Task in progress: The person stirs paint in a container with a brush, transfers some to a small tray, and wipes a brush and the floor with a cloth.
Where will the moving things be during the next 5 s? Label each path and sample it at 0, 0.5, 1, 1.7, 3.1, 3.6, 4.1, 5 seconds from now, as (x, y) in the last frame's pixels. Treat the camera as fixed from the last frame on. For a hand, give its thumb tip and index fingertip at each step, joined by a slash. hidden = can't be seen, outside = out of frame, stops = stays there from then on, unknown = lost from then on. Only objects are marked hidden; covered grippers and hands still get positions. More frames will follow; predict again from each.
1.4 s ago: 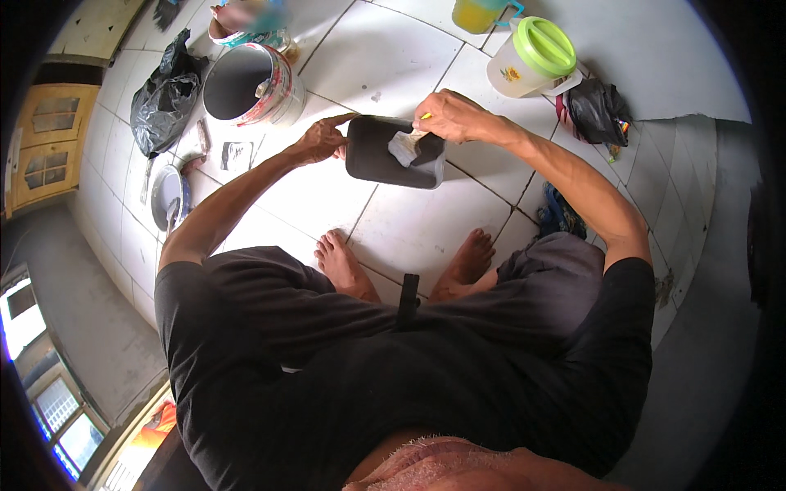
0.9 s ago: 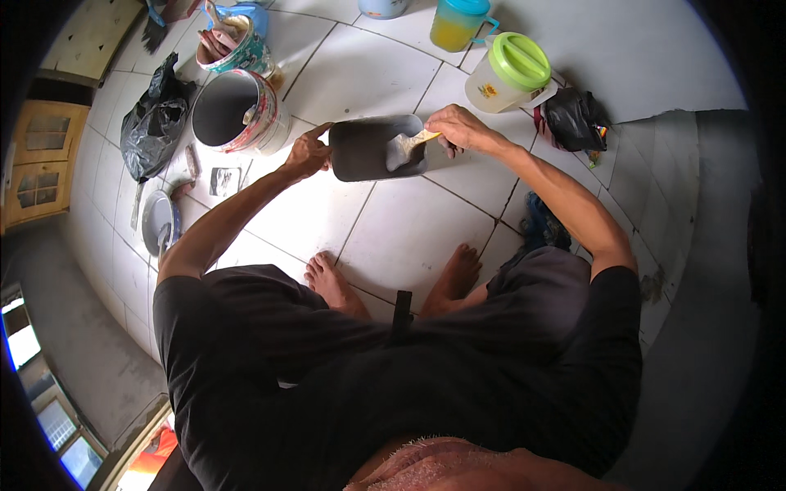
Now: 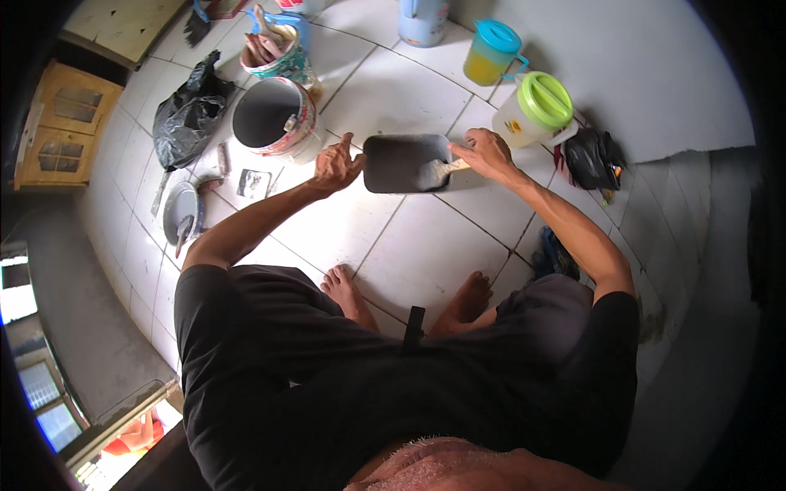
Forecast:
blue and beige rag: (554, 254) (554, 254) (554, 254) (555, 260) (530, 261) (521, 268) (523, 273) hidden
left hand: (357, 158)/(358, 147) (355, 138)/(359, 138) (313, 178)/(307, 187) (537, 249)/(535, 225) (514, 226)/(531, 213) (475, 225)/(508, 221) (400, 210)/(418, 181) (201, 305)/(200, 280)
right hand: (453, 148)/(469, 143) (457, 116)/(461, 109) (438, 107)/(439, 92) (553, 272)/(564, 270) (518, 283)/(546, 276) (511, 284)/(545, 279) (523, 290)/(535, 286) unknown

